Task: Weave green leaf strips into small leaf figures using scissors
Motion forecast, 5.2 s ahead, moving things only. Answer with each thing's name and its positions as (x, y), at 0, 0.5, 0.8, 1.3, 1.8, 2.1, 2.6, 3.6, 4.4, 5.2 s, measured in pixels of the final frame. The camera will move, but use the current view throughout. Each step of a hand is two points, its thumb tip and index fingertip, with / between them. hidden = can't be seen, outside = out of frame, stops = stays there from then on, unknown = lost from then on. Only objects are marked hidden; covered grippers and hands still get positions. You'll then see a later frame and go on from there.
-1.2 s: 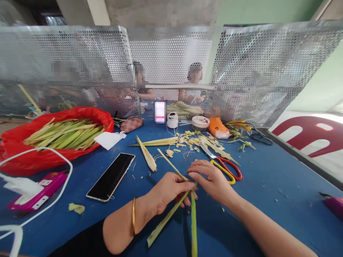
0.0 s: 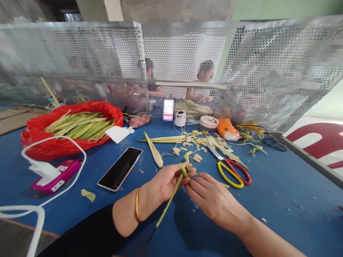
interwoven green leaf strips: (184, 171) (190, 174) (195, 175) (196, 175) (195, 170) (188, 162) (193, 172) (192, 168) (193, 173) (195, 174)
left hand: (187, 165)/(190, 166) (196, 168)/(198, 172) (196, 170)/(199, 171) (195, 171)/(200, 169) (201, 170)/(196, 166) (192, 162)/(188, 159) (199, 175)/(196, 172) (196, 166)/(195, 162) (195, 174)/(191, 170) (198, 175)/(193, 172)
right hand: (192, 194)/(188, 194) (191, 191)/(185, 194) (200, 167)/(200, 173) (199, 165)/(206, 175) (199, 162)/(202, 170) (199, 168)/(195, 170) (201, 174)/(197, 177) (207, 169)/(203, 168) (220, 157)/(213, 160) (214, 161)/(202, 159)

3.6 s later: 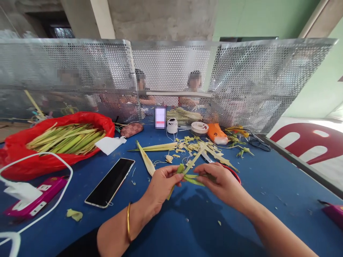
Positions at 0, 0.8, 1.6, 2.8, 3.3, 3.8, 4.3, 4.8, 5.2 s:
interwoven green leaf strips: (184, 176) (185, 181) (187, 182) (189, 181) (188, 180) (189, 187) (197, 196) (203, 207) (195, 187)
left hand: (187, 173)/(186, 170) (187, 181)/(183, 178) (190, 182)/(186, 179) (192, 188)/(187, 179) (191, 187)/(186, 176) (188, 193)/(189, 175) (194, 204)/(195, 209) (204, 216)/(203, 223) (199, 190)/(201, 194)
right hand: (198, 176)/(194, 175) (208, 163)/(202, 167) (203, 167)/(193, 166) (191, 179)/(192, 182) (195, 182)/(192, 173) (192, 180)/(190, 180) (196, 172)/(197, 178) (207, 163)/(206, 168) (210, 160)/(210, 160)

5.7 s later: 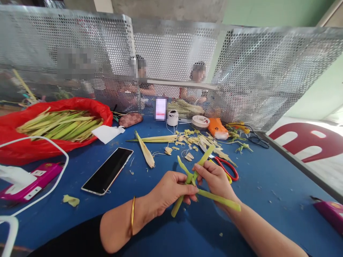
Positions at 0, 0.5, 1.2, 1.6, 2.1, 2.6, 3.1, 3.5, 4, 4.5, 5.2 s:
interwoven green leaf strips: (191, 179) (176, 162) (182, 163) (186, 168) (181, 165) (177, 162) (174, 158) (181, 164) (189, 179) (192, 185) (193, 190)
left hand: (200, 189)/(197, 191) (185, 162)/(184, 166) (185, 164)/(186, 166) (190, 170)/(189, 167) (189, 169)/(186, 164) (183, 161)/(180, 162) (178, 155)/(178, 160) (184, 166)/(184, 166) (197, 180)/(194, 185) (199, 187)/(196, 192) (203, 196)/(199, 209)
right hand: (192, 164)/(193, 172) (180, 181)/(182, 184) (177, 191)/(183, 201) (180, 181)/(178, 193) (196, 163)/(193, 168) (196, 169)/(194, 173) (205, 162)/(198, 167) (185, 180)/(187, 190) (191, 167)/(192, 174) (193, 172)/(193, 176) (191, 173)/(195, 182)

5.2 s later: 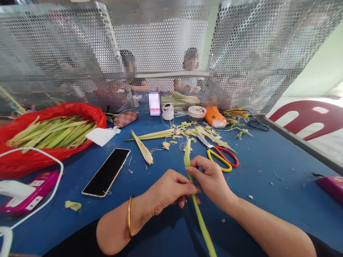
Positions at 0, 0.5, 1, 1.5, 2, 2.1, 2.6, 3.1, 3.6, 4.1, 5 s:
interwoven green leaf strips: (192, 183) (189, 178) (189, 181) (192, 181) (192, 188) (192, 189) (185, 168) (188, 175) (183, 162) (182, 162) (182, 165)
left hand: (201, 188)/(198, 200) (194, 177)/(196, 184) (193, 184)/(196, 190) (195, 175)/(198, 190) (202, 193)/(200, 206) (203, 194)/(198, 208) (184, 160)/(192, 170) (194, 172)/(197, 177) (187, 164)/(186, 160) (186, 161)/(187, 161) (184, 159)/(185, 165)
right hand: (188, 166)/(193, 175) (184, 169)/(189, 173) (189, 171)/(189, 177) (186, 164)/(193, 171) (188, 173)/(195, 182) (188, 174)/(195, 183) (201, 147)/(201, 159) (187, 160)/(191, 169) (177, 175)/(175, 178) (178, 173)/(180, 181) (204, 142)/(204, 144)

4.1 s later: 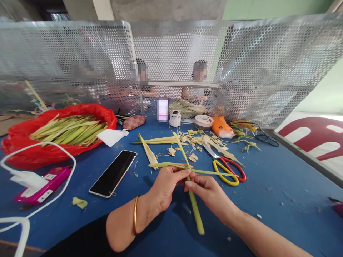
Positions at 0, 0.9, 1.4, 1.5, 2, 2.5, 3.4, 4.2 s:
interwoven green leaf strips: (189, 170) (189, 173) (196, 184) (197, 184) (197, 192) (198, 192) (189, 175) (196, 186)
left hand: (194, 169)/(194, 169) (191, 167)/(191, 173) (204, 182)/(199, 189) (205, 183)/(200, 190) (207, 186)/(204, 198) (209, 193)/(205, 205) (190, 172)/(190, 176) (201, 184)/(203, 188)
right hand: (186, 180)/(186, 189) (213, 152)/(212, 153) (196, 167)/(198, 175) (197, 166)/(198, 174) (192, 177)/(194, 186) (192, 177)/(200, 184) (194, 182)/(205, 194) (195, 169)/(198, 176)

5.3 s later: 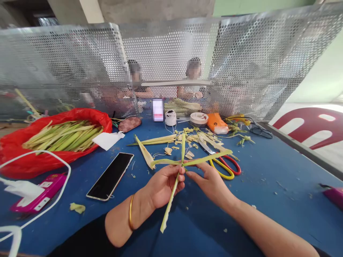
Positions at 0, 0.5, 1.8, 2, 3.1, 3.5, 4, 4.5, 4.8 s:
interwoven green leaf strips: (182, 164) (184, 170) (188, 182) (190, 185) (181, 170) (191, 178) (188, 183) (192, 194) (183, 181)
left hand: (181, 166)/(184, 164) (184, 169)/(187, 169) (193, 174)/(194, 185) (194, 178)/(195, 188) (184, 169)/(185, 171) (195, 181)/(198, 181) (193, 179)/(193, 186) (206, 205)/(200, 215) (189, 176)/(189, 181)
right hand: (187, 170)/(184, 166) (191, 171)/(188, 179) (203, 154)/(203, 161) (199, 160)/(197, 164) (189, 174)/(195, 185) (187, 169)/(192, 176) (199, 155)/(203, 166) (185, 181)/(189, 187) (188, 190)/(184, 193)

